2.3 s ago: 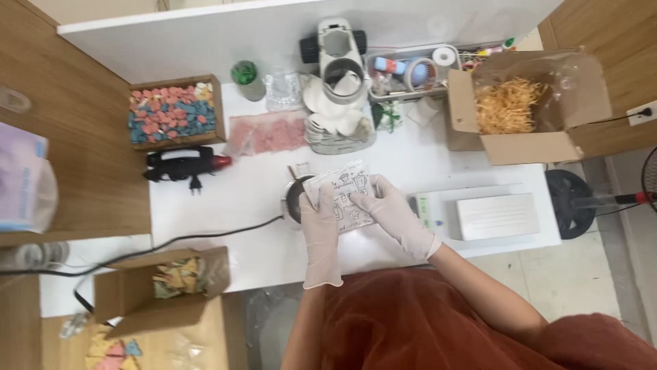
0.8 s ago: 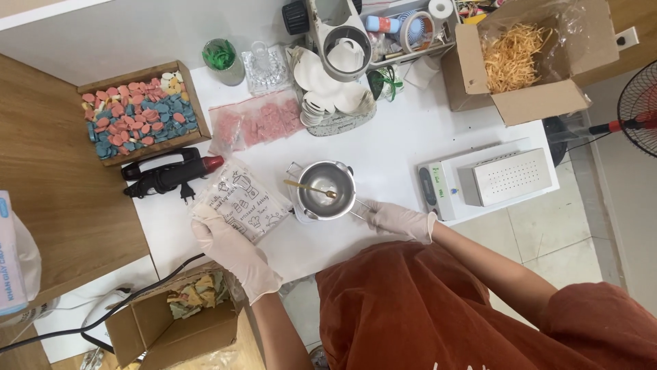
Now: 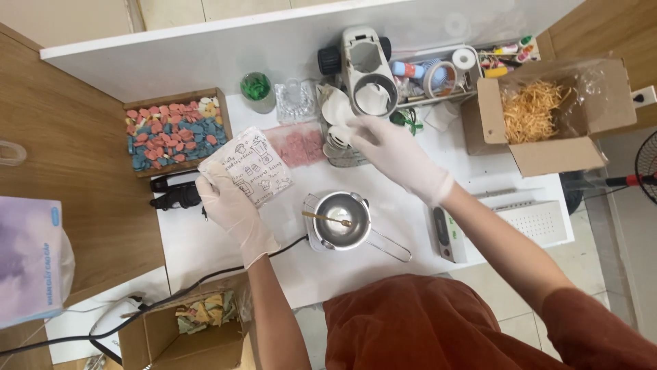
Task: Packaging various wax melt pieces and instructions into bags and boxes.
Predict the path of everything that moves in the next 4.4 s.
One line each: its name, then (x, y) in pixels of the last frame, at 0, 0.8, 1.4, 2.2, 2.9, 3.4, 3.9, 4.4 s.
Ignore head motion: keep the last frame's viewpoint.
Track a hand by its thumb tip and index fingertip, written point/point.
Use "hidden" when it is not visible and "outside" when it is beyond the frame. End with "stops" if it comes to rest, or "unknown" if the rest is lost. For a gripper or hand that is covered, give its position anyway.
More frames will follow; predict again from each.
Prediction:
doodle-printed paper packet: (247, 170) (252, 175) (253, 170) (271, 171) (295, 135) (296, 110) (298, 99) (294, 98)
clear glass holder: (296, 99) (297, 98) (383, 161) (387, 188) (404, 182) stops
left hand: (212, 166)/(222, 165) (210, 168)/(218, 166) (218, 161)/(230, 162) (251, 157)/(258, 158) (270, 116)/(275, 117) (267, 88)/(273, 89) (289, 116)/(277, 118) (284, 115)/(282, 111)
right hand: (354, 141)/(352, 125) (295, 80)/(295, 82) (400, 160)/(396, 142) (407, 183)/(409, 161) (303, 129)/(306, 126) (295, 98)/(294, 96) (303, 88)/(313, 77) (297, 91)/(301, 78)

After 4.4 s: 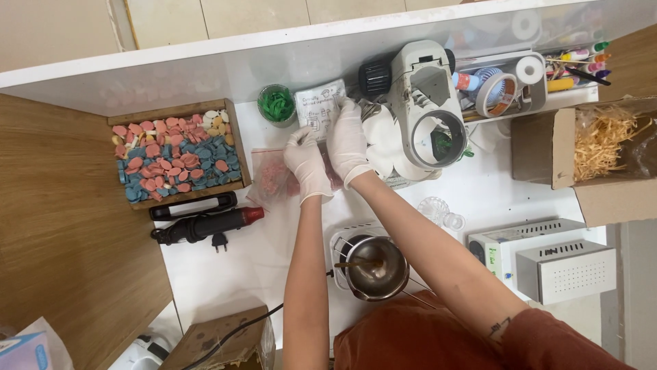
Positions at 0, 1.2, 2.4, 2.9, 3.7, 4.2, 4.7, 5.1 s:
clear glass holder: (438, 213) (431, 218) (308, 108) (317, 110) (335, 124) stops
cardboard box of orange shreds: (601, 150) (601, 150) (601, 150) (601, 150) (601, 150) (601, 150) (580, 156) (580, 172)
left hand: (310, 134)/(308, 128) (330, 149)/(310, 129) (327, 137)/(302, 123) (317, 136)/(303, 126) (442, 330)/(435, 325) (438, 304)/(437, 298) unknown
right hand: (334, 116)/(340, 100) (445, 232)/(445, 223) (322, 108)/(319, 96) (334, 143)/(355, 96) (495, 321)/(485, 308) (584, 304)/(573, 288) outside outside

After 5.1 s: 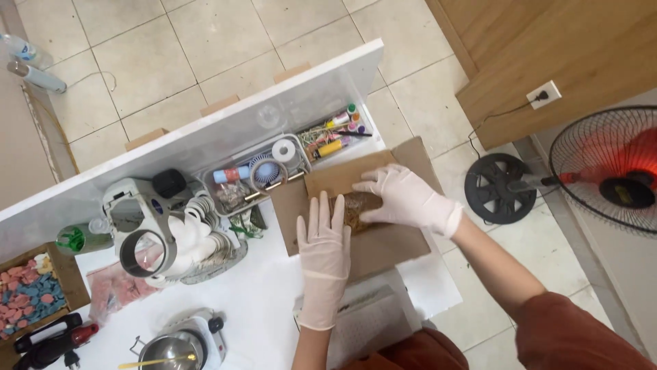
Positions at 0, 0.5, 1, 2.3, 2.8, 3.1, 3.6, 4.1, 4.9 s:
steel melting pot with wire handle: (171, 357) (171, 357) (171, 357) (171, 357) (171, 357) (180, 338) (173, 344) (179, 337) (190, 324)
cardboard box of orange shreds: (359, 211) (367, 209) (370, 208) (357, 189) stops
small paper scrap: hidden hidden hidden outside (182, 357) (179, 335) (190, 320) (200, 316) (187, 344)
left hand: (346, 227)/(337, 198) (350, 216)/(338, 191) (350, 217)/(338, 191) outside outside/(227, 360) (217, 363)/(235, 356) (197, 369)/outside (205, 367)/(223, 368) (224, 354)/(229, 352)
right hand: (365, 205)/(358, 179) (333, 131)/(333, 131) (331, 132)/(333, 132) outside (182, 364)/(183, 350) (184, 337)/(181, 328) (198, 325)/(188, 324) (206, 324)/(197, 323) (190, 346)/(188, 345)

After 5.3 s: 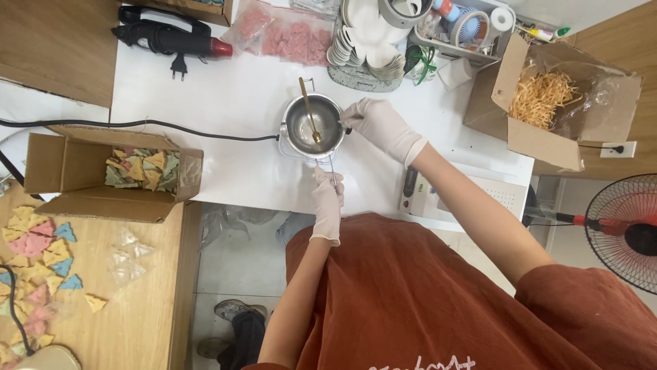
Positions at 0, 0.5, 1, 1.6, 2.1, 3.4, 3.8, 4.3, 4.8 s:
small paper scrap: (344, 118) (338, 146) (341, 135) (343, 129) (329, 135) (331, 140) (334, 148) (333, 135) (341, 142)
left hand: (323, 172)/(338, 179) (319, 168)/(342, 178) (323, 166)/(346, 176) (323, 167)/(345, 175) (326, 166)/(348, 176) (325, 167)/(348, 175) (328, 167)/(346, 172) (329, 167)/(349, 177) (329, 167)/(351, 175)
right hand: (349, 123)/(345, 118) (338, 149)/(336, 143) (345, 136)/(344, 130) (346, 135)/(343, 130) (332, 134)/(334, 135) (337, 145)/(336, 140) (336, 151)/(338, 153) (337, 135)/(339, 135) (350, 148)/(347, 143)

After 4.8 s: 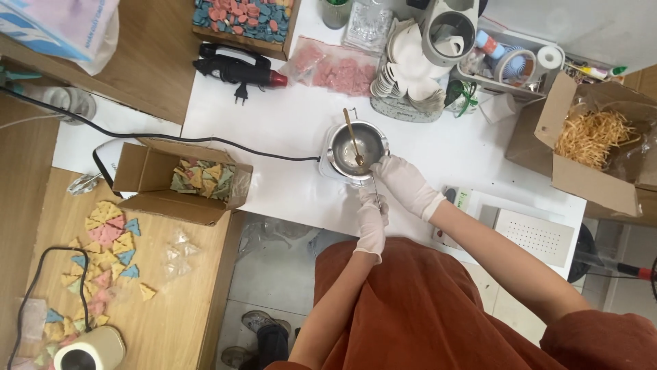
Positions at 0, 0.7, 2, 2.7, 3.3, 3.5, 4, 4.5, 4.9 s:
small gold spoon: (353, 137) (353, 137) (353, 137) (353, 137) (353, 137) (353, 137) (342, 147) (353, 132) (345, 162)
small paper scrap: (374, 168) (388, 157) hidden (401, 188) stops
white tissue: (498, 107) (498, 107) (498, 107) (498, 107) (498, 107) (494, 120) (473, 131) (462, 139) (420, 145)
left hand: (362, 190)/(382, 199) (358, 192)/(378, 201) (381, 210)/(372, 204) (508, 243)/(500, 235) (463, 217)/(462, 212) (367, 158)/(354, 154) (348, 129)/(332, 125) (357, 119)/(353, 118) (333, 169)/(332, 169)
right hand: (382, 173)/(379, 169) (394, 161)/(395, 160) (414, 188)/(422, 184) (540, 156)/(537, 135) (493, 127)/(493, 125) (485, 135)/(499, 112) (473, 138)/(482, 126) (458, 141)/(461, 136) (422, 146)/(414, 130)

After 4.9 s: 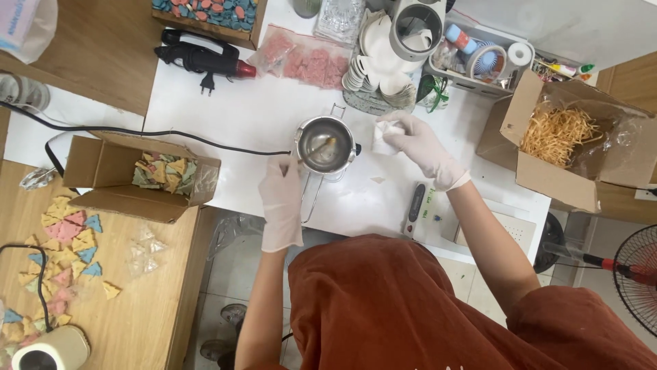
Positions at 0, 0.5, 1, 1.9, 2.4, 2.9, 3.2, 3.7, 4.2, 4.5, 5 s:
steel melting pot with wire handle: (324, 145) (324, 145) (320, 143) (325, 141) (325, 133) (328, 138) (324, 148) (332, 150) (331, 150) (319, 158) (317, 147)
small gold spoon: (311, 153) (316, 172) (293, 155) (252, 124) (271, 128) (277, 132) (282, 156) (303, 168) (321, 157) (310, 168) (312, 159)
white tissue: (387, 137) (357, 136) (311, 143) (305, 134) (313, 139) (331, 152) (348, 145) (410, 161) (403, 171) (408, 172) (420, 165)
left hand: (296, 161)/(296, 160) (311, 204)/(318, 195) (322, 188)/(295, 185) (278, 146)/(255, 146) (284, 147)/(268, 159) (287, 150)/(270, 159) (289, 168)/(273, 184) (305, 179)/(278, 184) (311, 183)/(288, 158) (302, 201)/(282, 184) (318, 195)/(288, 173)
right hand: (387, 138)/(381, 121) (358, 138)/(356, 126) (322, 142)/(317, 143) (315, 137)/(308, 134) (324, 148)/(325, 151) (342, 153)/(331, 155) (358, 142)/(344, 140) (412, 155)/(400, 149) (402, 165)/(387, 162) (408, 166)/(394, 163) (423, 163)/(407, 157)

